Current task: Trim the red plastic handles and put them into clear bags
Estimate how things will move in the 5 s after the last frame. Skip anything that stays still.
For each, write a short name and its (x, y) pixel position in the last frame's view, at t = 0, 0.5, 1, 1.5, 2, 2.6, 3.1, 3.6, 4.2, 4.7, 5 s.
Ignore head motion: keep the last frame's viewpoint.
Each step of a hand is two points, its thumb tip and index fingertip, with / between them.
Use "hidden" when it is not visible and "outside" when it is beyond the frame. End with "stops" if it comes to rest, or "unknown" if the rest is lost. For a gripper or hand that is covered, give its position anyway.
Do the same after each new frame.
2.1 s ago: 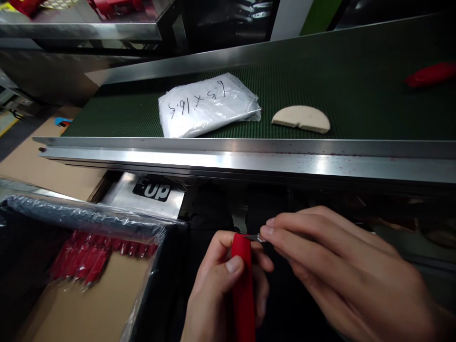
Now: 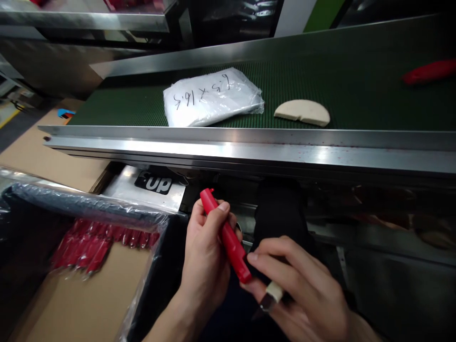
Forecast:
red plastic handle: (226, 237) (253, 221) (262, 221) (276, 229) (279, 226) (273, 237) (264, 233) (222, 215) (254, 219) (253, 222) (254, 226)
trimming knife with cream handle: (274, 293) (331, 268) (351, 262) (350, 238) (345, 233) (349, 256) (337, 299) (339, 257) (342, 209) (333, 207) (341, 211)
left hand: (228, 203)/(221, 207) (227, 214)/(233, 200) (233, 218)/(240, 204) (244, 220)/(259, 223) (243, 214)/(263, 223) (250, 228)/(259, 213) (248, 213)/(243, 196) (246, 190)/(232, 185) (277, 192)/(270, 190) (284, 206)/(276, 203) (283, 213)/(273, 216)
right hand: (257, 284)/(249, 260) (300, 255)/(311, 227) (312, 245)/(320, 216) (326, 234)/(314, 216) (324, 228)/(311, 218) (309, 252)/(306, 234) (312, 271)/(300, 265) unknown

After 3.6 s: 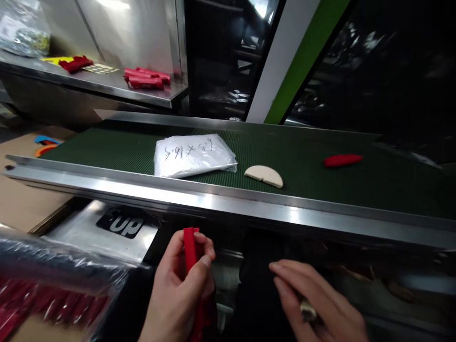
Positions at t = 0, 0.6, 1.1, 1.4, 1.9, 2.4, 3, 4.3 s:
red plastic handle: (194, 277) (222, 285) (220, 289) (222, 292) (217, 335) outside outside outside
trimming knife with cream handle: (297, 329) (294, 274) (287, 272) (293, 276) (291, 284) (288, 296) (289, 295) (305, 307)
left hand: (218, 250)/(207, 243) (244, 253)/(240, 248) (247, 270)/(244, 264) (248, 276)/(242, 279) (234, 289)/(243, 282) (234, 298)/(243, 299) (237, 301)/(252, 312) (230, 308)/(257, 323)

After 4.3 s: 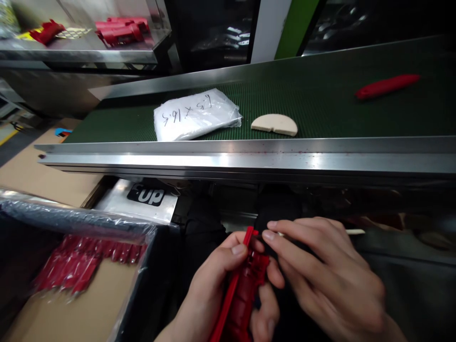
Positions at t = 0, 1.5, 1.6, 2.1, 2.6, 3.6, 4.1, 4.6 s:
red plastic handle: (241, 288) (261, 72) (285, 71) (297, 92) stops
red plastic handle: (388, 86) hidden hidden (377, 142) (245, 229) (251, 280) (250, 280) (245, 275)
trimming knife with cream handle: (310, 235) (418, 76) (416, 74) outside (330, 276) (326, 233) (323, 232) (320, 256)
left hand: (236, 241)/(261, 250) (295, 39)/(282, 51) (312, 58)/(300, 61) (410, 63)/(389, 59) (247, 195)/(236, 187) (255, 242)/(265, 228) (255, 242)/(262, 228) (242, 228)/(256, 216)
right hand: (285, 250)/(266, 240) (353, 85)/(344, 84) (357, 89)/(356, 83) outside (271, 283)/(281, 223) (297, 248)/(279, 230) (296, 248)/(277, 231) (298, 268)/(270, 251)

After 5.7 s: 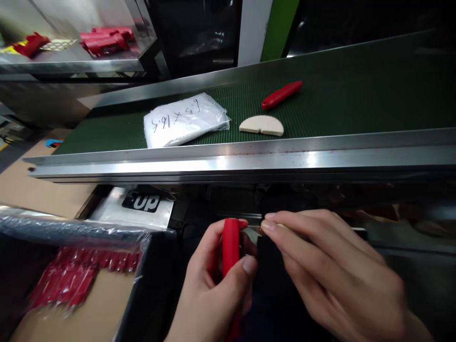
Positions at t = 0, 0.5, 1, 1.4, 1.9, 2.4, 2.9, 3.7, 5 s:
red plastic handle: (232, 271) (237, 271) (244, 282) (239, 290) (242, 303) (242, 311) (247, 321) (216, 248) (212, 241)
trimming knife with cream handle: (306, 230) (311, 235) (317, 220) (300, 245) (316, 239) (306, 240) (314, 240) (273, 295) hidden
left hand: (261, 250)/(244, 227) (266, 259)/(250, 236) (272, 284)/(268, 258) (255, 267)/(265, 264) (250, 271)/(275, 263) (240, 273)/(276, 289) (247, 292)/(289, 326) (207, 206)/(230, 196) (208, 204)/(213, 207)
right hand: (289, 248)/(264, 229) (295, 251)/(266, 234) (306, 234)/(284, 218) (296, 265)/(267, 250) (301, 257)/(280, 241) (297, 266)/(270, 258) (309, 268)/(274, 265) (264, 307)/(236, 305) unknown

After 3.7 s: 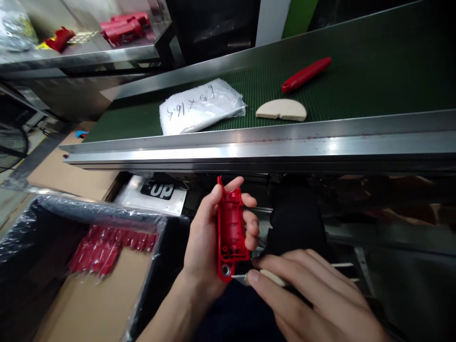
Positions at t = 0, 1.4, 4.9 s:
trimming knife with cream handle: (289, 278) hidden (348, 99)
left hand: (222, 189)/(245, 180) (222, 187)/(228, 191) unknown

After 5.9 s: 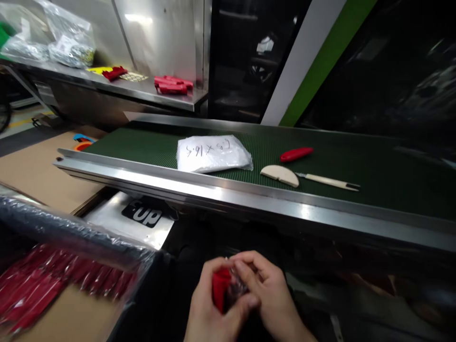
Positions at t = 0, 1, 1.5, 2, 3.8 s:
red plastic handle: (222, 288) (234, 283) (239, 272) hidden hidden
small clear plastic bag: (238, 282) (256, 269) (267, 287) (254, 273) (243, 278)
left hand: (253, 282)/(232, 265) (254, 284)/(243, 266) (261, 275)/(250, 265) unknown
right hand: (237, 263)/(230, 266) (252, 277)/(252, 281) (273, 262)/(269, 289) (257, 276)/(257, 288) unknown

